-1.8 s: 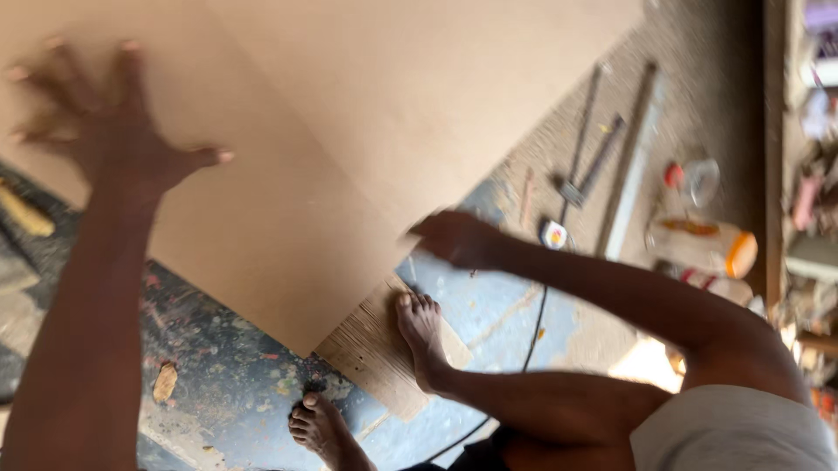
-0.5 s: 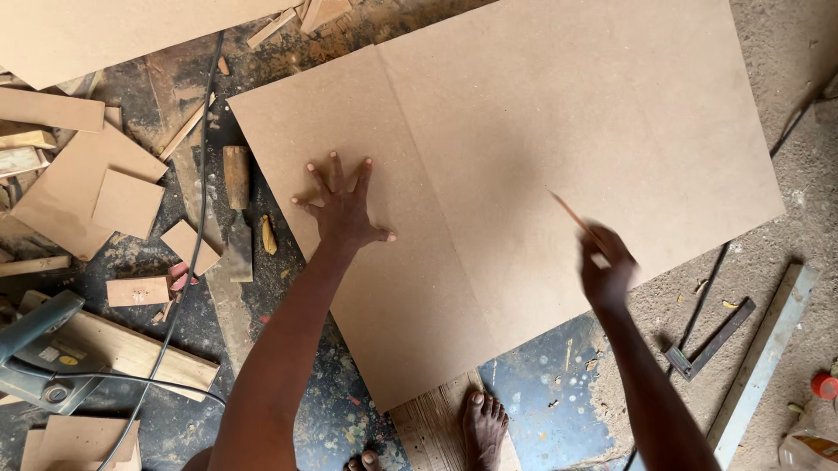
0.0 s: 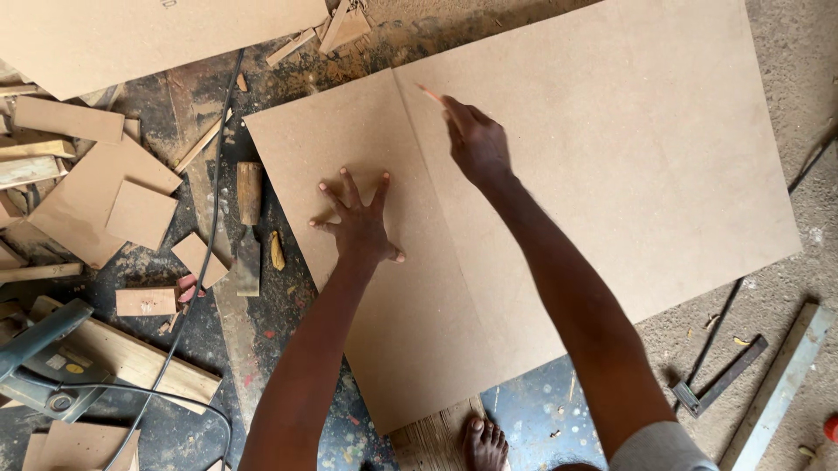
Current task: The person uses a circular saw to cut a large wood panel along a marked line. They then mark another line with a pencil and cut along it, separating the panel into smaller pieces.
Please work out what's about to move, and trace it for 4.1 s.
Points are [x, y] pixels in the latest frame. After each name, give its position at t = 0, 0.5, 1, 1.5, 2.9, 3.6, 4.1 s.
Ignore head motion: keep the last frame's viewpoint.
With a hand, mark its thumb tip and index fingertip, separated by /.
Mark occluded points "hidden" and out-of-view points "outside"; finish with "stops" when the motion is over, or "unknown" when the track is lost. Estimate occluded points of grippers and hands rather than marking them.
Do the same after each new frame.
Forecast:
orange pencil: [436, 98] [412, 79] [409, 76] [425, 85] [419, 72] stops
right hand: [445, 115]/[445, 97] [419, 94]/[420, 80] [418, 93]/[413, 78] [434, 98]/[429, 89] [428, 83]/[420, 73] [430, 78]/[424, 84] [419, 82]/[419, 79]

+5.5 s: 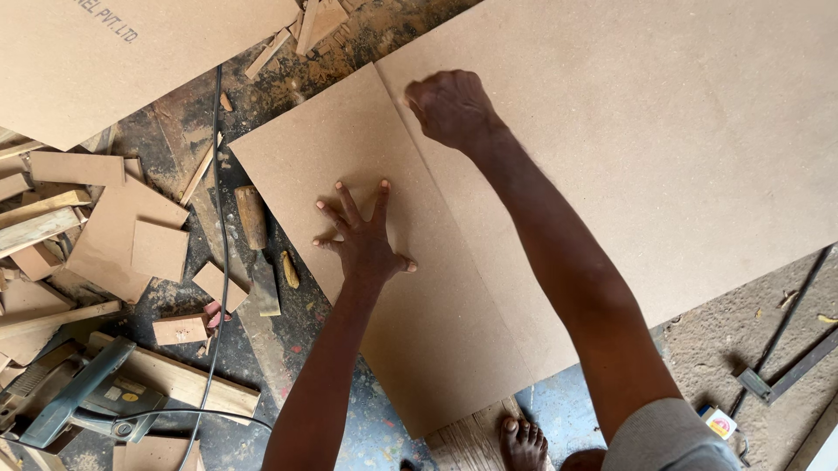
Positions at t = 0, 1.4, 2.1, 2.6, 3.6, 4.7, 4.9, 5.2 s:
orange pencil: [410, 101] [428, 132] [461, 192] [431, 133] [479, 231] [525, 318] [546, 356] [548, 350]
right hand: [413, 93]/[420, 101] [439, 135]/[432, 132] [457, 190]/[460, 190] [429, 130]/[433, 132] [493, 250]/[488, 232] [545, 347]/[535, 318] [566, 391]/[557, 356] [575, 386]/[564, 356]

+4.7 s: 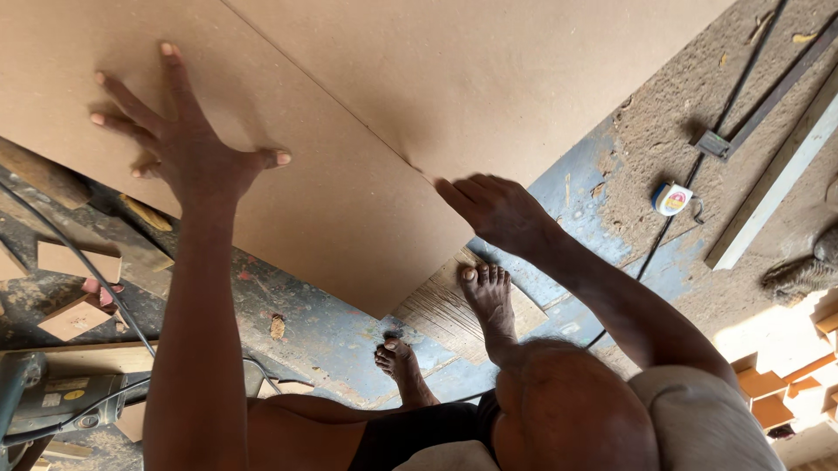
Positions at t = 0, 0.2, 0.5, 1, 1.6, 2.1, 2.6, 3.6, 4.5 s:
orange pencil: [431, 181] [471, 213] [474, 204] [515, 241] [494, 229] [465, 204] [505, 232] [397, 149] [296, 55]
left hand: [290, 155]/[166, 52] [291, 153]/[168, 52] [285, 160]/[169, 63] [270, 160]/[175, 68] [274, 156]/[181, 62] [274, 155]/[186, 68] [274, 157]/[177, 63] [288, 158]/[171, 55] [287, 157]/[162, 48]
right hand: [465, 205]/[441, 178] [503, 243]/[482, 210] [513, 233]/[491, 206] [539, 264]/[524, 243] [510, 239]/[507, 235] [495, 219]/[480, 209] [523, 245]/[520, 239] [424, 162]/[406, 146] [328, 45]/[314, 50]

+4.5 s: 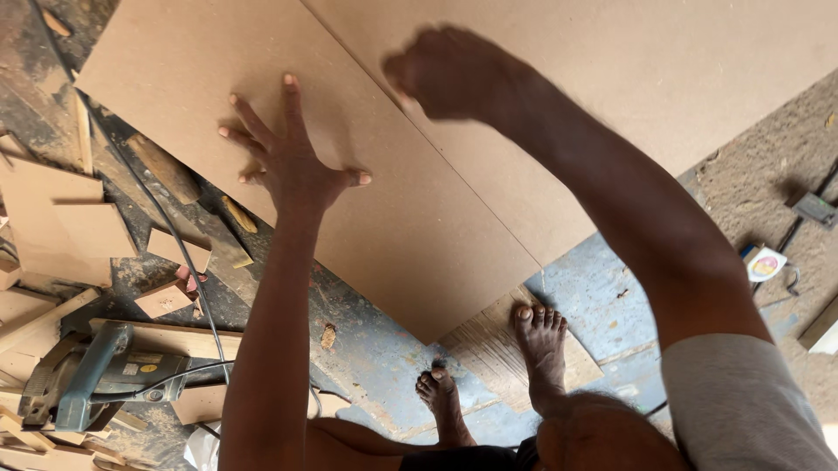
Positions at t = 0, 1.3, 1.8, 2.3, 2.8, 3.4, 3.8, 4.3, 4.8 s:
orange pencil: [397, 89] outside [402, 99] outside [348, 53] [332, 35] outside outside outside
left hand: [371, 177]/[289, 77] [369, 177]/[283, 75] [366, 177]/[280, 77] [362, 178]/[272, 73] stops
right hand: [426, 83]/[413, 86] outside [423, 78]/[396, 78] outside [377, 69]/[365, 49] [348, 47]/[353, 35] outside outside outside

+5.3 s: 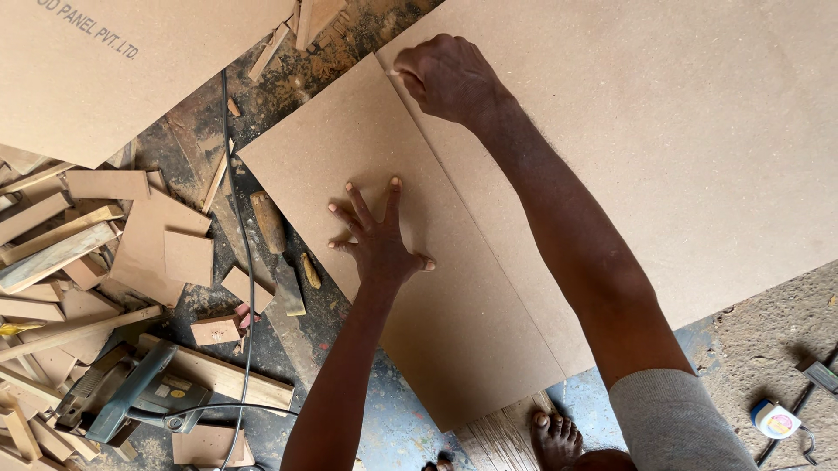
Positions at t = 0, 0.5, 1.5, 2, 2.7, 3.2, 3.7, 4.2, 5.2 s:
orange pencil: [397, 72] [407, 64] [464, 160] [451, 159] [454, 147] [474, 172] [460, 156] [490, 208] [539, 302]
right hand: [408, 70]/[406, 69] [395, 70]/[394, 60] [463, 169]/[454, 159] [461, 174]/[449, 158] [454, 155]/[443, 144] [471, 181]/[466, 178] [453, 163]/[451, 162] [491, 218]/[481, 204] [537, 315]/[538, 312]

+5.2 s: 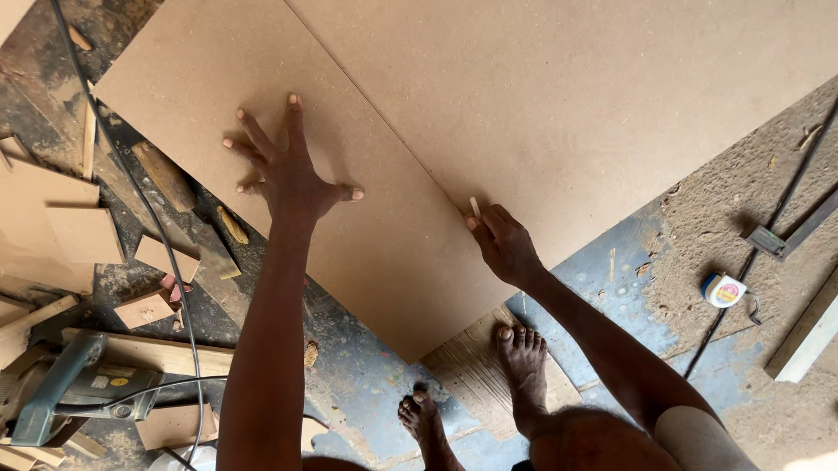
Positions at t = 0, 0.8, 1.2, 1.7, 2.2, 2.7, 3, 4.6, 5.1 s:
orange pencil: [474, 208] [456, 231] [432, 247] [480, 215] [761, 295] hidden hidden hidden hidden
small rectangular MDF panel: [312, 160] [308, 180] [275, 204] [301, 193] [692, 198] [801, 361] [764, 343] hidden hidden
wooden-handled chisel: [189, 211] [189, 211] [189, 211] [189, 211] [189, 211] [189, 211] [189, 211] [252, 381] outside
left hand: [363, 197]/[292, 99] [285, 236]/[216, 236] [242, 266]/[245, 272] [256, 272]/[260, 278] [312, 293]/[315, 290] [347, 286]/[311, 279] [330, 302]/[316, 304] [276, 443]/[276, 442] outside
right hand: [473, 222]/[475, 220] [457, 240]/[459, 234] [433, 258]/[430, 240] [475, 230]/[479, 250] [749, 292]/[725, 302] [795, 393]/[779, 396] [770, 384]/[757, 384] [541, 272]/[543, 260] [538, 287]/[538, 267]

